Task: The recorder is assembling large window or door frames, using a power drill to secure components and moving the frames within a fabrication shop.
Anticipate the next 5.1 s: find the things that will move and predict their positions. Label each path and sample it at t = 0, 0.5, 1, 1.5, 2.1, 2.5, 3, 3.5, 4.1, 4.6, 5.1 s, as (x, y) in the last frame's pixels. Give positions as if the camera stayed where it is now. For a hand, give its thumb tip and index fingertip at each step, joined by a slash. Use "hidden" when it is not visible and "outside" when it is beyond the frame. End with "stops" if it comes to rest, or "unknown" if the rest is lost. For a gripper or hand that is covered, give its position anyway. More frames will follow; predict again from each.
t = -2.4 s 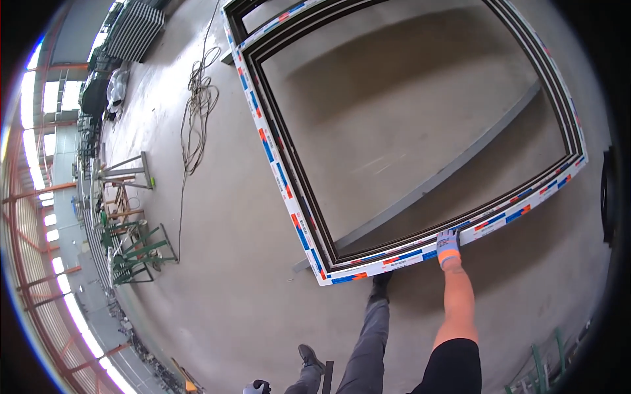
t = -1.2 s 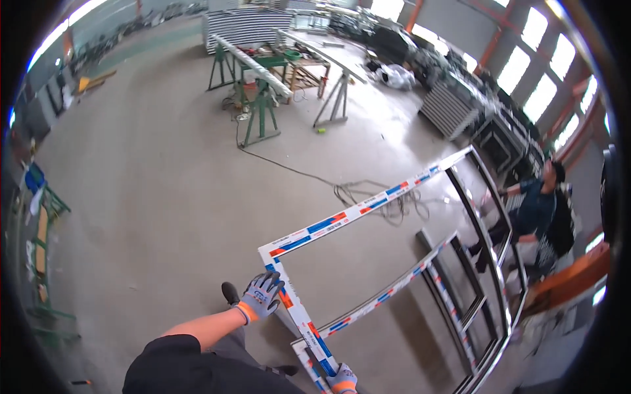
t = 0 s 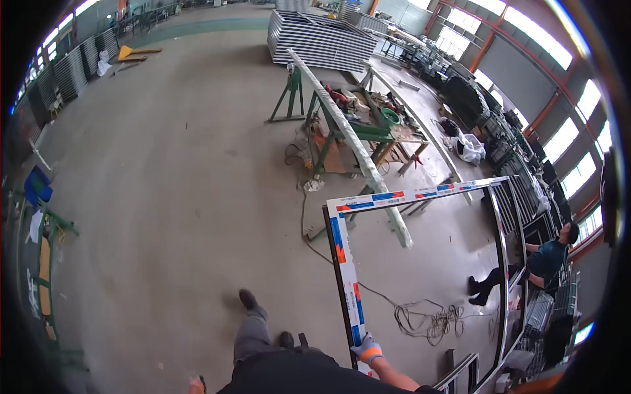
large window frame with printed tape: (429, 291) (444, 298) (440, 280) (443, 272) (430, 258) (429, 256) (405, 242) (405, 242) (405, 242) (471, 331) (469, 334)
left hand: (193, 373)/(190, 373) (169, 308)/(168, 309) (219, 354)/(221, 358) (197, 338)/(199, 342) (219, 337)/(219, 339) (189, 295)/(190, 298) (238, 264)/(237, 267) (337, 345)/(336, 342) outside (425, 393)/(429, 387) (429, 381)/(426, 374)
right hand: (350, 347)/(365, 338) (372, 354)/(383, 344) (373, 337)/(383, 326) (383, 335)/(390, 325) (368, 315)/(371, 307) (365, 311)/(370, 304) (355, 392)/outside outside outside outside outside

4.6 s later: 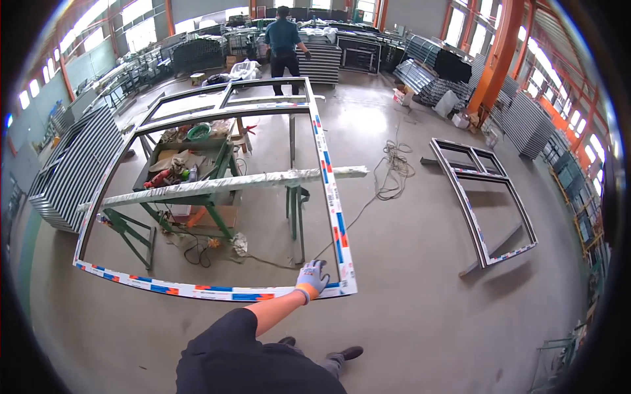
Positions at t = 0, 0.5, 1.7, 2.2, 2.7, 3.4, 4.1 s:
large window frame with printed tape: (217, 172) (238, 173) (259, 137) (249, 138) (243, 132) (240, 135) (239, 149)
left hand: (327, 275)/(323, 263) (332, 252)/(313, 251) (327, 156)/(316, 155) (318, 139)/(308, 137) (307, 126)/(300, 126) (264, 120)/(257, 128) (268, 122)/(262, 123)
right hand: (354, 393)/outside (429, 358)/(428, 360) (441, 217)/(441, 219) (413, 162)/(413, 162) (383, 136)/(384, 137) (306, 90)/(303, 87) (264, 125)/(264, 126)

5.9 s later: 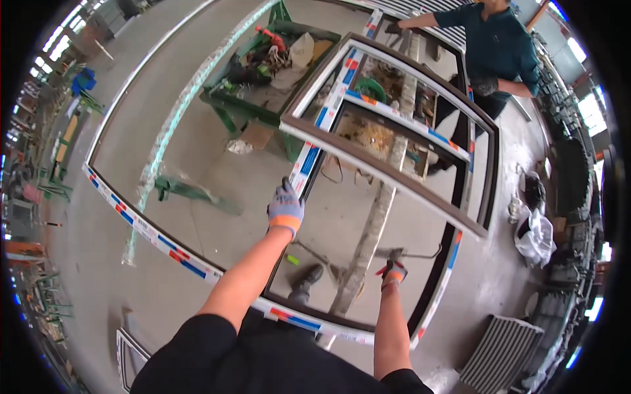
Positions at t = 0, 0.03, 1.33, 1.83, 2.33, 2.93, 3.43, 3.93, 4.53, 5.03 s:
caulking gun with red handle: (393, 260) (398, 263) (418, 337) (463, 351) (501, 321) (505, 309) (511, 302) (512, 298) (502, 293) (474, 275)
left hand: (309, 196)/(290, 174) (308, 197)/(290, 175) (381, 277)/(388, 268) (306, 220)/(298, 190) (291, 213)/(280, 191) (291, 214)/(281, 191) (291, 215)/(281, 193) (292, 215)/(281, 192) (294, 216)/(285, 189) (301, 220)/(306, 199)
right hand: (394, 261)/(397, 263) (395, 264)/(397, 266) (393, 383)/(408, 356) (428, 373)/(428, 358) (478, 339)/(480, 328) (487, 330)/(490, 319) (502, 323)/(501, 314) (504, 317)/(502, 310) (495, 315)/(492, 306) (470, 303)/(464, 294)

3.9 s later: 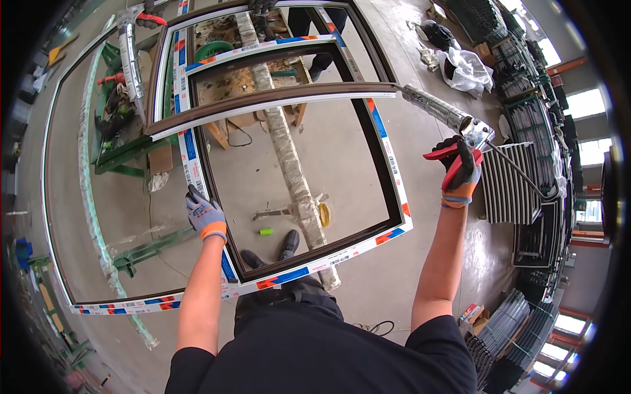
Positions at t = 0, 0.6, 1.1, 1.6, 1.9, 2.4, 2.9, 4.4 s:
caulking gun with red handle: (452, 118) (429, 119) (361, 121) (233, 135) (194, 158) (141, 176) (103, 193) (355, 199)
left hand: (212, 201)/(189, 191) (213, 200)/(189, 186) (219, 199)/(208, 179) (232, 194)/(230, 179) (234, 199)/(237, 187) (234, 199)/(237, 186) (240, 201)/(243, 187) (213, 195)/(200, 173)
right hand: (462, 143)/(456, 138) (447, 145)/(438, 139) (401, 149)/(391, 145) (315, 163)/(315, 156) (268, 174)/(272, 167) (210, 189)/(219, 179) (162, 197)/(168, 196) (356, 227)/(357, 220)

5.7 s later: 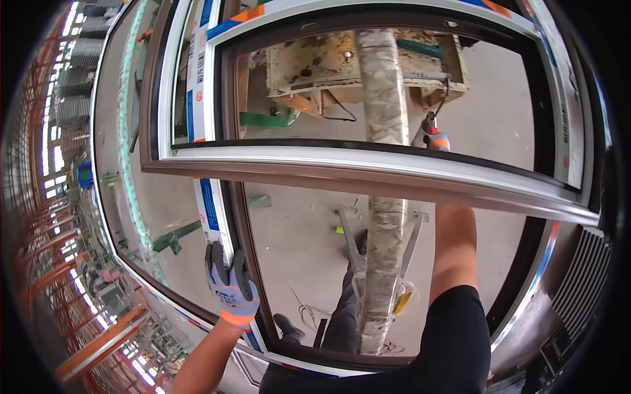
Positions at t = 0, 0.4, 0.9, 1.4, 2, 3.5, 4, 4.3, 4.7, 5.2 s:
caulking gun with red handle: (430, 126) (411, 122) (414, 130) stops
left hand: (239, 271)/(235, 250) (233, 276)/(230, 253) (244, 266)/(238, 243) (255, 238)/(253, 218) (301, 268)/(294, 252) (354, 307)/(347, 303) (394, 316)/(387, 313) (404, 282)/(399, 276) (380, 186)/(387, 172) (380, 212)/(400, 173)
right hand: (421, 135)/(425, 139) (409, 145)/(414, 143) (419, 224)/(425, 212) (428, 368)/(435, 365) (387, 380)/(387, 378) (485, 331)/(484, 330) (518, 289)/(518, 289) (538, 258)/(536, 257) (543, 236)/(539, 237) (537, 156)/(526, 157)

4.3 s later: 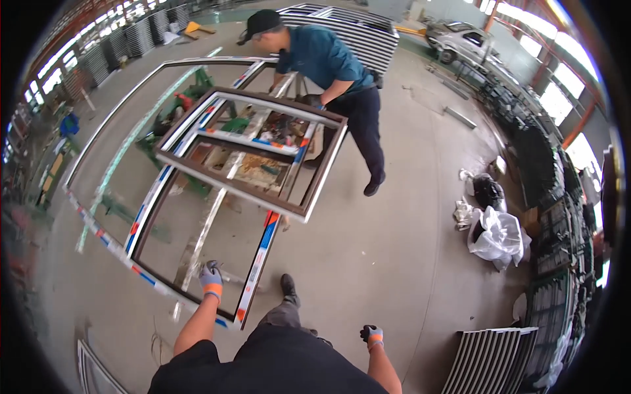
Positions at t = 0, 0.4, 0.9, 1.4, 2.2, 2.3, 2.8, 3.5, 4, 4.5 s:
small brown window sash frame: (256, 146) (256, 146) (256, 146) (253, 151) (344, 105) (356, 85) (247, 67) (260, 108) stops
left hand: (214, 266)/(213, 263) (223, 220)/(231, 220) (212, 216)/(228, 208) (214, 214)/(236, 203) (259, 177)/(279, 170) (269, 168)/(286, 161) (247, 221)/(252, 219) (248, 236)/(249, 234) (248, 239)/(248, 238) (238, 227)/(239, 227)
right hand: (364, 326)/(363, 326) (353, 297)/(352, 300) (332, 231)/(326, 234) (318, 184)/(297, 187) (348, 156)/(345, 171) (343, 143)/(338, 157) (255, 91)/(257, 110) (235, 137)/(243, 146) (239, 134)/(247, 141) (243, 133)/(252, 139)

